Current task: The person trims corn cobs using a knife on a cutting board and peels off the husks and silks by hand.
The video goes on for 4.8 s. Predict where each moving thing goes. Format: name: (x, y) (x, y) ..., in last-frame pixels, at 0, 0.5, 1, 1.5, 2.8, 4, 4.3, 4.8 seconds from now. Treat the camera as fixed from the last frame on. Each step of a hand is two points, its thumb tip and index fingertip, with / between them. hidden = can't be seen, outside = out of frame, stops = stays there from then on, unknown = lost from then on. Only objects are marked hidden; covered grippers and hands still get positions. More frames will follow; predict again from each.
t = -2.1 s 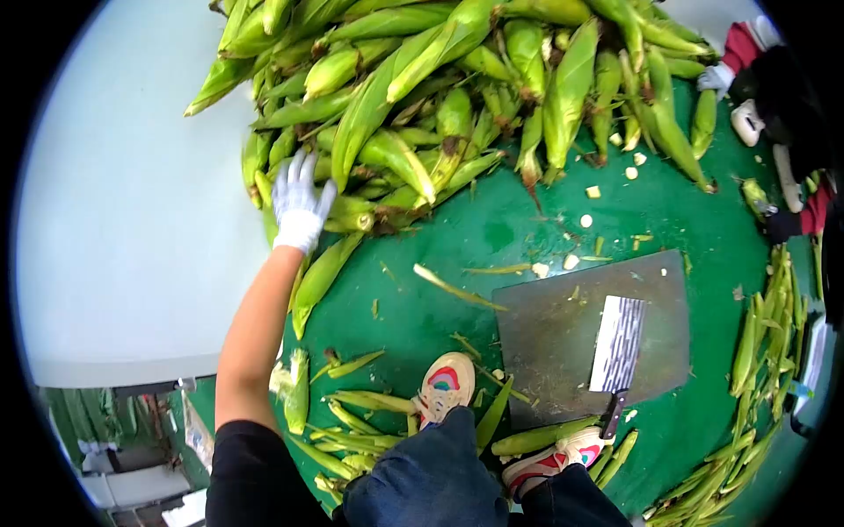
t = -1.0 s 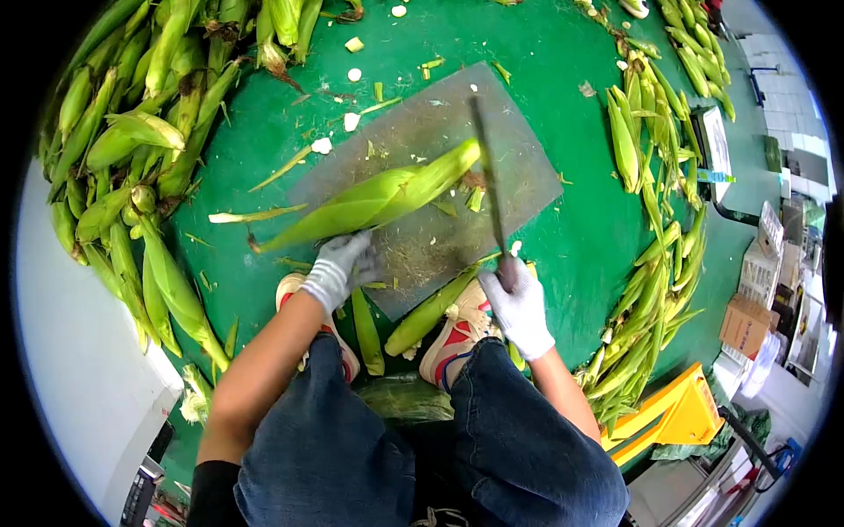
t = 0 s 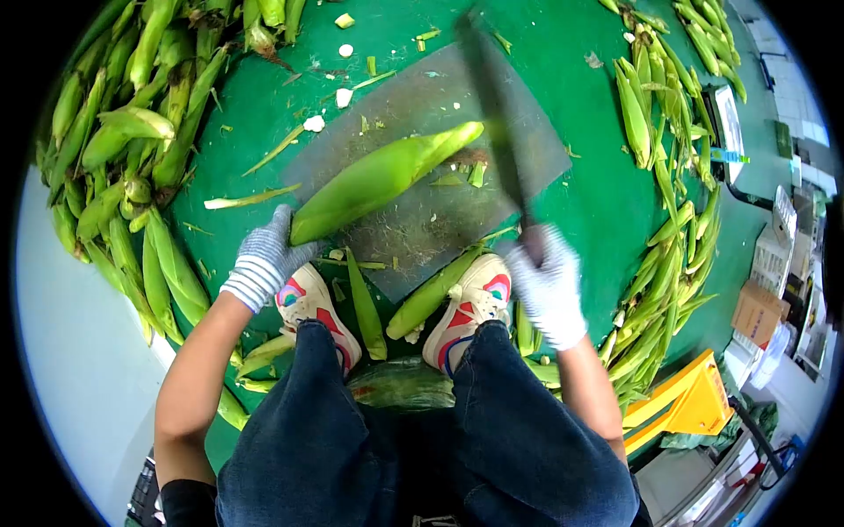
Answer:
cleaver with dark handle: (498, 129) (436, 149) (452, 164) (438, 85) (470, 109) (378, 113) (426, 119) (433, 157)
ear of corn in green husk: (369, 184) (354, 188) (371, 196) (379, 198) (357, 228) (348, 226) (353, 203) (356, 200)
left hand: (313, 251)/(291, 216) (310, 253)/(302, 226) (316, 238)/(319, 244) (331, 253)/(321, 236) (315, 281)/(308, 264) (294, 255)/(307, 265) (314, 255)/(300, 239) (310, 249)/(296, 227)
right hand: (502, 246)/(517, 240) (444, 230)/(452, 225) (464, 240)/(477, 242) (438, 162)/(457, 154) (444, 212)/(462, 215) (418, 193)/(427, 172) (443, 216)/(460, 202) (436, 241)/(449, 237)

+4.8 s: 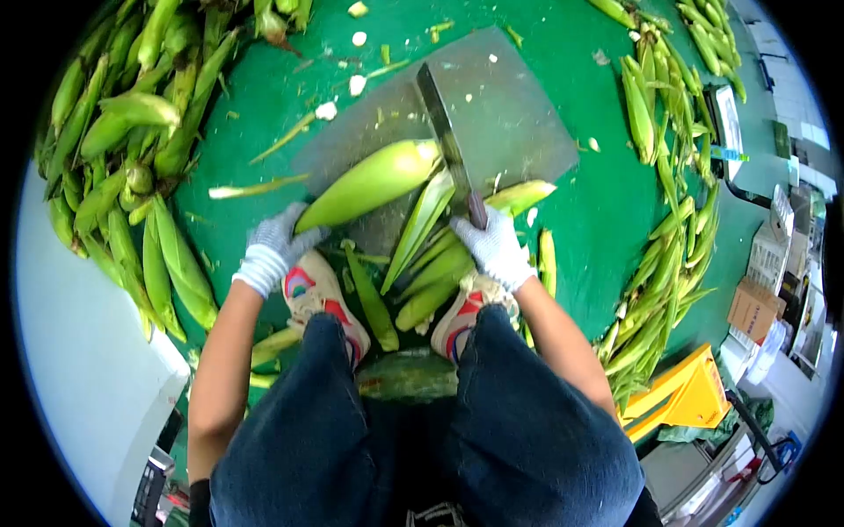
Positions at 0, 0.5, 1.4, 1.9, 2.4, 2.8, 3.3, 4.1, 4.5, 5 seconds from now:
cleaver with dark handle: (448, 142) (438, 151) (517, 154) (405, 131) (409, 147) (446, 135) stops
ear of corn in green husk: (372, 183) (376, 181) (266, 144) (336, 176) (340, 183) (337, 206) (348, 210) (304, 215) (309, 173) (324, 185)
left hand: (325, 233)/(309, 211) (325, 226)/(315, 183) (228, 165)/(197, 138) (295, 189)/(292, 176) (303, 194)/(300, 187) (276, 231)/(318, 217) (371, 235)/(353, 177) (316, 246)/(290, 176) (288, 177)/(281, 164) (313, 187)/(301, 165)
right hand: (454, 224)/(465, 221) (453, 231)/(464, 231) (514, 259)/(522, 244) (428, 222)/(437, 212) (429, 228)/(436, 219) (463, 198)/(469, 176) (368, 210)/(373, 199) (319, 219)/(328, 237) (323, 187)/(322, 200) (336, 215)/(348, 221)

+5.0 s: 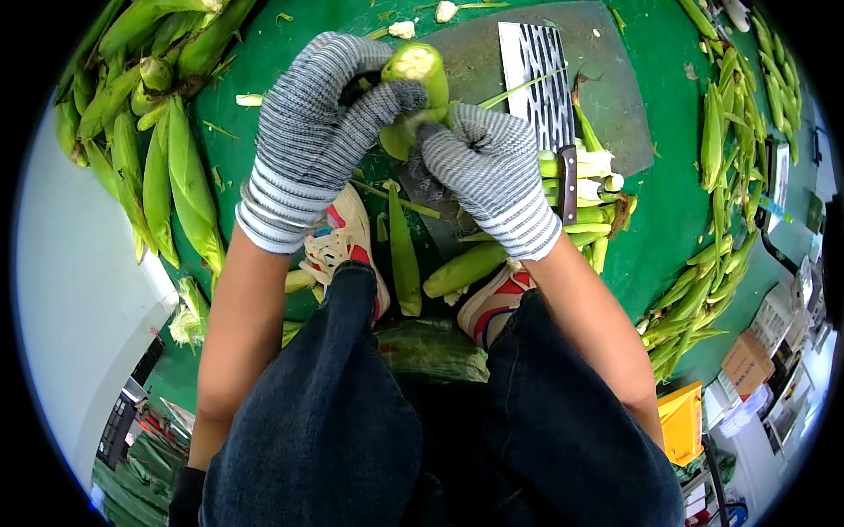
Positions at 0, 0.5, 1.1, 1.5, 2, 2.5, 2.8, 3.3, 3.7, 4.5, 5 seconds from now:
ear of corn in green husk: (414, 95) (419, 107) (406, 109) (363, 157) (354, 136) (400, 91) (474, 144) (452, 129) (419, 87) (341, 137) (407, 167)
left hand: (399, 93)/(389, 60) (366, 64)/(379, 61) (352, 75)/(373, 81) (329, 59)/(353, 82) (279, 80)/(320, 98) (372, 124)/(389, 124) (447, 170)/(459, 167) (379, 106)/(425, 105) (337, 111)/(395, 98) (294, 153)/(331, 136) (352, 168)/(378, 153)
right hand: (421, 140)/(430, 153) (450, 166)/(465, 198) (440, 148)/(473, 113) (382, 141)/(381, 124) (409, 142)/(410, 148) (446, 134)/(452, 123) (509, 191)/(511, 190) (478, 186)/(490, 184) (505, 60)/(518, 17) (373, 97)/(349, 79) (422, 212)/(489, 197)

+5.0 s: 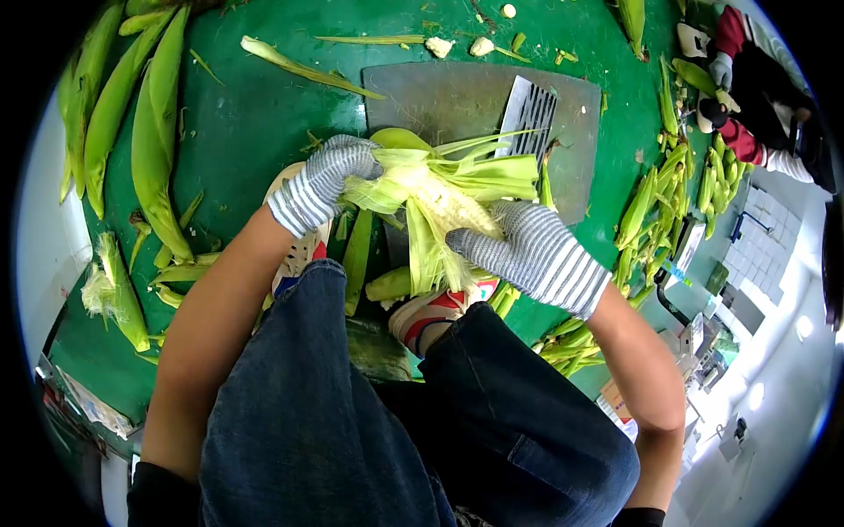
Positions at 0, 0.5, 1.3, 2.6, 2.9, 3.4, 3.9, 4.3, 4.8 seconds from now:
cleaver with dark handle: (525, 129) (525, 129) (515, 153) (509, 144) (557, 162) (569, 256) (519, 162) (529, 166) (500, 176)
ear of corn in green husk: (429, 191) (372, 211) (107, 257) hidden hidden hidden hidden hidden hidden
ear of corn in green husk: (156, 132) (156, 132) (156, 132) (168, 82) (435, 19) (398, 88) (484, 164) (491, 162) (497, 178)
bunch of loose husk trimmings: (508, 229) (508, 229) (508, 229) (508, 229) (508, 229) (583, 294) (604, 312) stops
left hand: (364, 169)/(388, 161) (338, 141)/(353, 132) (101, 323)/(111, 295) (158, 122)/(161, 55) (424, 23)/outside (378, 52)/(354, 46) (460, 186)/(440, 173) (433, 187)/(445, 119) (451, 191)/(450, 138)
right hand: (453, 243)/(492, 238) (366, 282)/(351, 255) (492, 237)/(494, 196) (512, 235)/(519, 233) (540, 275)/(550, 247) (537, 295)/(542, 289) (518, 260)/(527, 258) (519, 253)/(526, 251) (499, 241)/(507, 231)

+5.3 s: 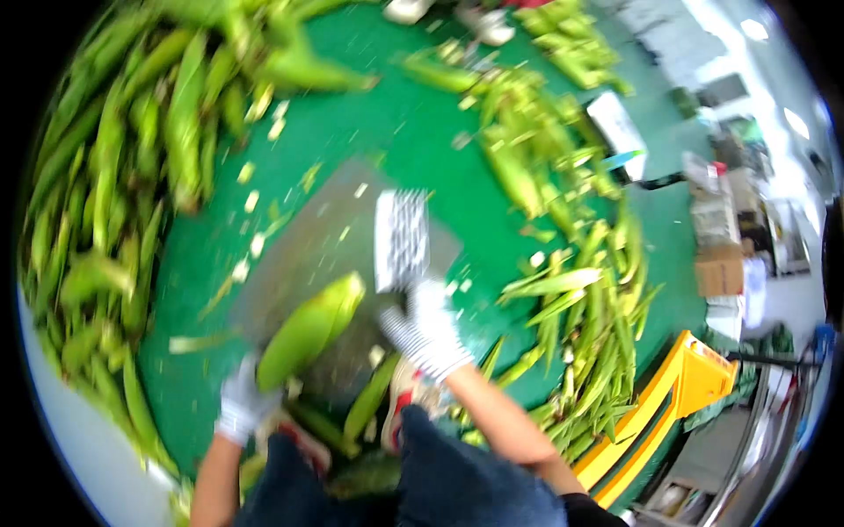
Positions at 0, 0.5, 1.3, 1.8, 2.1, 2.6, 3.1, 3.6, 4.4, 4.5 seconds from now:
cleaver with dark handle: (402, 244) (401, 243) (372, 225) (353, 214) (339, 250) (352, 262) (348, 224) (360, 253) stops
ear of corn in green husk: (309, 332) (307, 367) (283, 300) (280, 299) (274, 304) (303, 273) (300, 282) (297, 317) (240, 338) (246, 337)
left hand: (282, 386)/(259, 360) (268, 437)/(272, 415) (258, 340)/(254, 337) (245, 331)/(243, 331) (236, 338)/(238, 322) (302, 323)/(281, 268) (276, 326)/(284, 267) (292, 351)/(266, 294) (224, 344)/(223, 342) (225, 343)/(226, 337)
right hand: (388, 307)/(409, 275) (378, 340)/(377, 320) (398, 300)/(412, 288) (360, 300)/(372, 292) (358, 313)/(368, 305) (371, 333)/(387, 330) (364, 306)/(374, 300) (332, 297)/(339, 286) (228, 358)/(264, 337) (237, 358)/(270, 336)

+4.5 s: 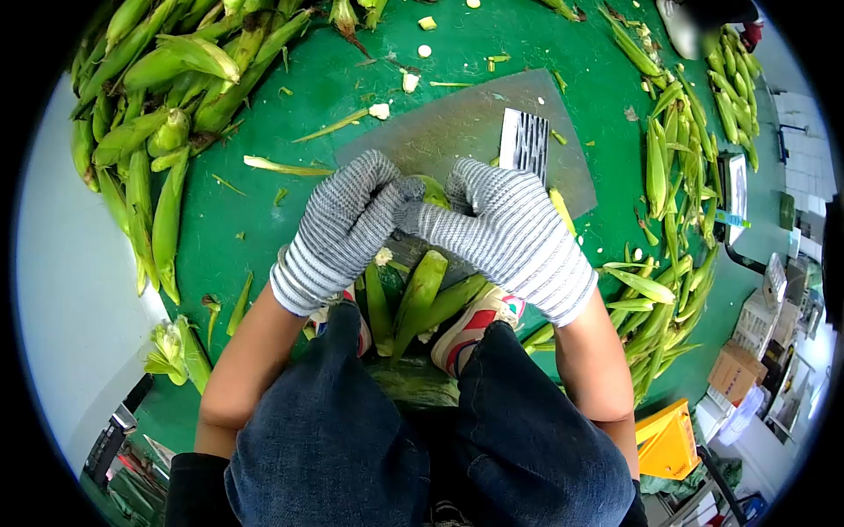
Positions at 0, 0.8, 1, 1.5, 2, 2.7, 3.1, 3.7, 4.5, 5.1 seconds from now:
ear of corn in green husk: (425, 196) (389, 190) (375, 178) (366, 158) (435, 186) (348, 251) (387, 263) (454, 233) (355, 192) (366, 184)
left hand: (392, 192)/(395, 186) (366, 170)/(375, 159) (330, 157)/(344, 152) (325, 151)/(335, 149) (427, 208)/(403, 185) (330, 290)/(303, 278) (370, 257)/(358, 268) (475, 248)/(462, 252) (325, 175)/(339, 165) (280, 118)/(299, 122)
right hand: (414, 219)/(464, 211) (384, 181)/(407, 191) (395, 169)/(382, 190) (404, 162)/(400, 190) (448, 207)/(452, 167) (353, 260)/(348, 256) (404, 250)/(396, 247) (468, 286)/(504, 290) (409, 269)/(426, 191) (407, 256)/(422, 185)

